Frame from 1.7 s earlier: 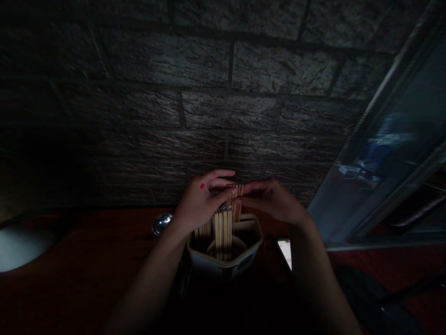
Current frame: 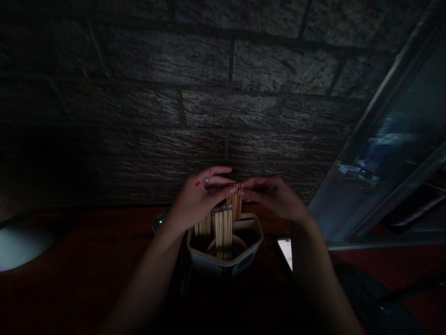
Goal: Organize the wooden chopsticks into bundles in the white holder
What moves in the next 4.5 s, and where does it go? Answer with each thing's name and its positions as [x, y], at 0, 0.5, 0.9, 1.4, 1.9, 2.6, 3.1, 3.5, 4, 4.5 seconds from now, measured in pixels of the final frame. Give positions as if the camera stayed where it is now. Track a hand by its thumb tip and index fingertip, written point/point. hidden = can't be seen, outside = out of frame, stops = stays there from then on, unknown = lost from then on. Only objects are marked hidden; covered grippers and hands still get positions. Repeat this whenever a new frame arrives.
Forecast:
left hand: [237, 189]/[233, 172] [239, 190]/[236, 174] [238, 190]/[237, 174] [240, 192]/[239, 175] [240, 192]/[238, 175] [239, 193]/[236, 174] [237, 194]/[233, 172] [223, 182]/[217, 163] [194, 166]/[194, 161] [157, 150]/[161, 177]
right hand: [241, 196]/[237, 193] [241, 201]/[236, 198] [241, 202]/[237, 200] [241, 204]/[237, 201] [240, 204]/[235, 200] [242, 205]/[237, 201] [243, 204]/[239, 199] [252, 189]/[248, 177] [274, 161]/[266, 164] [334, 147]/[331, 178]

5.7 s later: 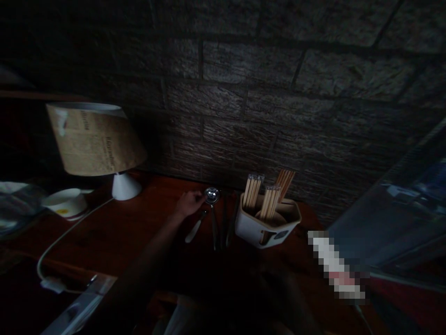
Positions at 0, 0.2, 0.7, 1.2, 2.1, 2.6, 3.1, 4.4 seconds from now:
small white-handled fork: [197, 226] [197, 226] [201, 226] [197, 236] [317, 202] [297, 205] hidden hidden
left hand: [208, 196]/[205, 201] [203, 190]/[201, 196] [193, 180]/[191, 187] [190, 181]/[190, 183] [192, 186]/[192, 186] stops
right hand: [257, 272]/[254, 280] [207, 242]/[200, 239] [190, 241]/[195, 243] [204, 249]/[197, 239] [332, 190]/[329, 203] [306, 199]/[307, 196] [295, 210]/[292, 210] [294, 220]/[289, 214]

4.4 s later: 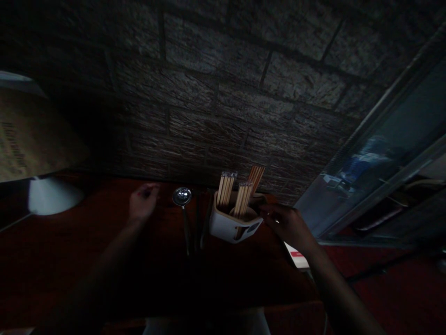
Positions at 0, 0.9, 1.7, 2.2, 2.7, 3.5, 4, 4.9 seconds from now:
shiny steel ladle: [183, 209] [183, 209] [183, 209] [183, 209] [183, 209] [183, 209] [184, 207] [168, 181]
left hand: [159, 188]/[160, 187] [160, 188]/[160, 187] [160, 188]/[161, 187] [160, 188]/[161, 188] [161, 189]/[161, 188] [170, 193]/[170, 194] [189, 209]/[181, 211] [172, 189]/[173, 195]
right hand: [264, 214]/[259, 209] [257, 213]/[255, 206] [269, 207]/[259, 205] [269, 205]/[261, 205] [274, 212]/[266, 210] [280, 217]/[272, 211] [253, 267]/[239, 262] [223, 251]/[219, 239]

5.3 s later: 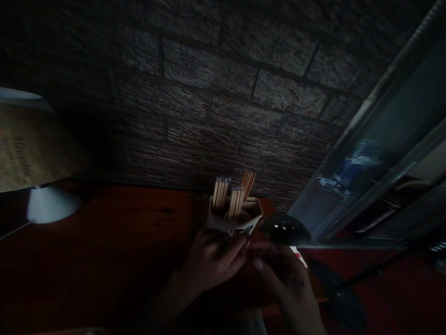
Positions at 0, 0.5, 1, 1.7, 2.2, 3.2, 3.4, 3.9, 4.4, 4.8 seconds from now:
shiny steel ladle: [270, 229] [322, 232] [391, 186] [320, 198] [289, 203] [278, 208] stops
left hand: [244, 246]/[247, 242] [279, 254]/[272, 233] [167, 186]/[172, 191] [170, 195]/[172, 203] [170, 195]/[172, 203] [170, 195]/[172, 204] [170, 196]/[171, 204] stops
right hand: [255, 257]/[257, 244] [308, 237]/[301, 238] [386, 182]/[374, 178] [302, 196]/[299, 200] [276, 203]/[276, 208] [264, 208]/[266, 214] [264, 208]/[265, 214] [264, 206]/[265, 215] [263, 208]/[262, 212] [266, 210]/[265, 213]

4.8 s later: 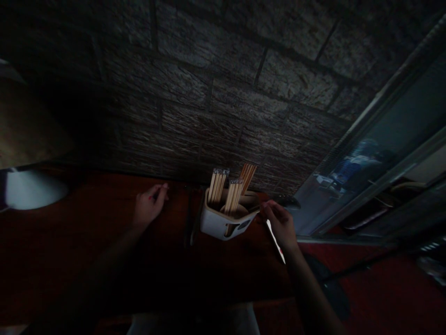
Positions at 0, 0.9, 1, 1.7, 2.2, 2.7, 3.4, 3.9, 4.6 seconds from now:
perforated steel skimmer spoon: hidden hidden hidden hidden [187, 203] [178, 207] [247, 215] [298, 250] [322, 209]
left hand: [167, 188]/[167, 196] [167, 188]/[167, 197] [167, 188]/[168, 197] [169, 190]/[169, 198] [189, 202]/[186, 203] [190, 204]/[189, 208] [227, 238]/[231, 239] [264, 264]/[268, 257] [167, 193]/[173, 196]
right hand: [264, 205]/[262, 208] [261, 204]/[259, 211] [261, 204]/[258, 208] [260, 204]/[258, 205] [264, 231]/[262, 229] [256, 250]/[251, 254] [253, 255]/[248, 243] [284, 250]/[278, 244] [306, 202]/[305, 199]

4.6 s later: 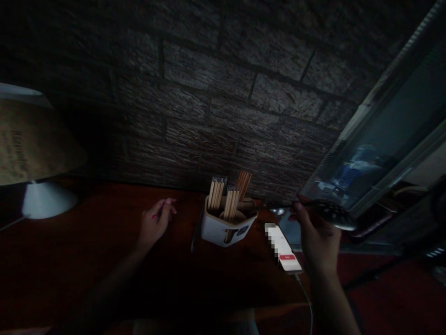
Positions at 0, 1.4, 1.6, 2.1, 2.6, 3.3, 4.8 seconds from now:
perforated steel skimmer spoon: [310, 210] [269, 204] [268, 203] [270, 205] [269, 202] [270, 205] [268, 202]
right hand: [295, 204]/[296, 203] [255, 206]/[257, 207] [254, 205]/[255, 208] [257, 205]/[259, 206] [258, 205]/[261, 207] [259, 208]/[259, 210] [288, 202]/[291, 200]

